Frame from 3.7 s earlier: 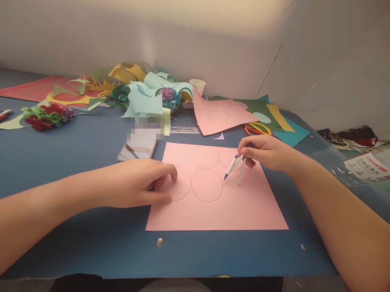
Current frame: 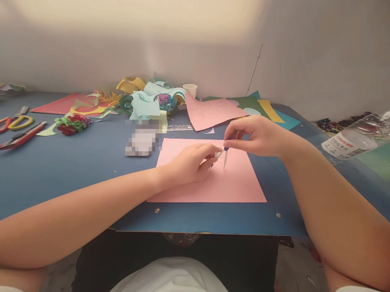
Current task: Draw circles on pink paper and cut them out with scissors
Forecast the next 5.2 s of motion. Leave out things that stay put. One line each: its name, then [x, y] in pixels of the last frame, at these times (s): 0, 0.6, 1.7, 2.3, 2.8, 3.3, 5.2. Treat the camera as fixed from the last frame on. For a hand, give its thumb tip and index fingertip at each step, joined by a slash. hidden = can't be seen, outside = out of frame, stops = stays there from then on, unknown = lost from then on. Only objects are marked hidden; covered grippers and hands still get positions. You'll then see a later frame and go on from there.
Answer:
white and blue drawing compass: [224, 153] [224, 153] [220, 159] [220, 153] [238, 161] [218, 162] [218, 159]
left hand: [211, 159]/[219, 158] [211, 159]/[219, 159] [208, 146]/[210, 144] [208, 148]/[206, 151] [207, 150]/[205, 153] [205, 170]/[204, 163] [202, 178]/[204, 162]
right hand: [225, 145]/[231, 147] [225, 145]/[230, 147] [225, 148]/[222, 151] [224, 140]/[228, 146] [235, 150]/[264, 155] [223, 157]/[250, 163] [235, 152]/[223, 162]

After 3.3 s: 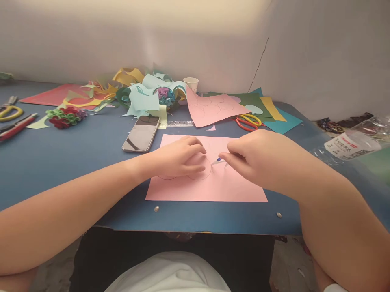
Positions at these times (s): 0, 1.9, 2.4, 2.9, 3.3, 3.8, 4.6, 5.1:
white and blue drawing compass: [220, 161] [221, 157] [229, 156] [237, 155] [236, 167] [221, 152] [219, 153] [239, 167]
left hand: [206, 168]/[205, 161] [203, 177]/[205, 159] [202, 177]/[204, 160] [202, 177]/[204, 160] [202, 177]/[204, 162] [198, 172]/[200, 162] stops
right hand: [225, 156]/[254, 163] [239, 151]/[225, 161] unknown

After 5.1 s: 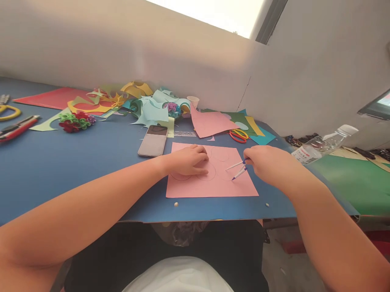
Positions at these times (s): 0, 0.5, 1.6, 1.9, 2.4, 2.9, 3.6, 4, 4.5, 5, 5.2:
white and blue drawing compass: [240, 167] [226, 156] [235, 156] [241, 167] [224, 156] [243, 163] [263, 175] [260, 166] [257, 161] stops
left hand: [208, 171]/[207, 163] [208, 173]/[207, 165] [209, 172]/[208, 164] [209, 171]/[207, 163] [207, 172]/[206, 165] [209, 171]/[203, 159] [210, 173]/[204, 149] [208, 172]/[203, 152] [201, 165]/[195, 162] [203, 163]/[195, 159] [204, 158]/[193, 154]
right hand: [260, 163]/[254, 168] [243, 148]/[237, 159] [249, 150]/[239, 156] [255, 164]/[249, 172] [224, 144]/[234, 156] [255, 154]/[264, 173] [273, 182]/[284, 200] [261, 171]/[269, 186] [233, 142]/[240, 147] [218, 150]/[218, 148] [221, 150]/[221, 149]

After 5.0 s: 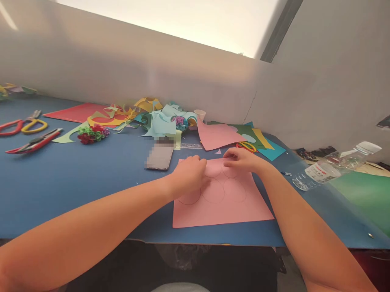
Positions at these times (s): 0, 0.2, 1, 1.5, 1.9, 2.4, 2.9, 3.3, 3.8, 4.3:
pink paper sheet with drawn circles: [218, 190] [218, 191] [213, 163] [201, 125] [199, 139] [191, 140] [198, 149] [199, 157] [185, 138] [208, 156]
scissors with red and yellow handles: [246, 147] [246, 147] [246, 152] [246, 154] [252, 144] [257, 137] [250, 139] [245, 143] [255, 141] [266, 135]
left hand: [209, 178]/[202, 174] [211, 173]/[199, 168] [187, 154]/[184, 151] [193, 150]/[192, 146] [189, 152]/[188, 154] [196, 157]/[192, 159] [200, 163]/[192, 163] [200, 151]/[202, 149] [201, 163]/[205, 147] [215, 179]/[211, 182]

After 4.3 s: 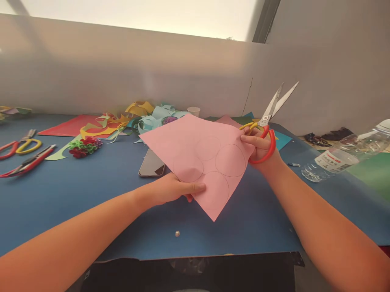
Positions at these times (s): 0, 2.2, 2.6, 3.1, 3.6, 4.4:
pink paper sheet with drawn circles: [201, 158] [170, 137] [168, 137] [168, 135] [171, 135] [168, 138]
scissors with red and yellow handles: [264, 127] [207, 174] stops
left hand: [209, 185]/[207, 186] [176, 158]/[175, 151] [144, 144]/[171, 152] [138, 148]/[167, 159] [124, 161]/[154, 156] [129, 151]/[165, 165]
right hand: [240, 138]/[247, 134] [193, 177]/[201, 182] [196, 174]/[201, 184] [198, 174]/[204, 187] stops

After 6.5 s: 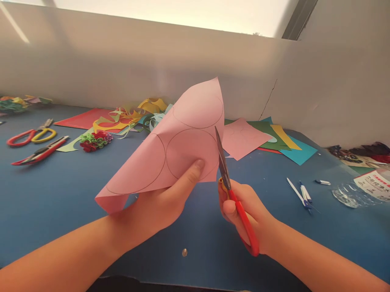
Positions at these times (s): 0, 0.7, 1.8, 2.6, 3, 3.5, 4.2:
pink paper sheet with drawn circles: [174, 148] [167, 148] [161, 148] [158, 145] [157, 146] [167, 140] [159, 140]
left hand: [177, 155]/[185, 155] [198, 163]/[192, 158] [199, 154]/[187, 141] [201, 152]/[192, 154] [200, 150]/[194, 140] [198, 141]/[194, 138] [195, 140]/[190, 138]
right hand: [224, 201]/[231, 208] [222, 202]/[232, 208] [222, 201]/[232, 207] [223, 199]/[235, 205] stops

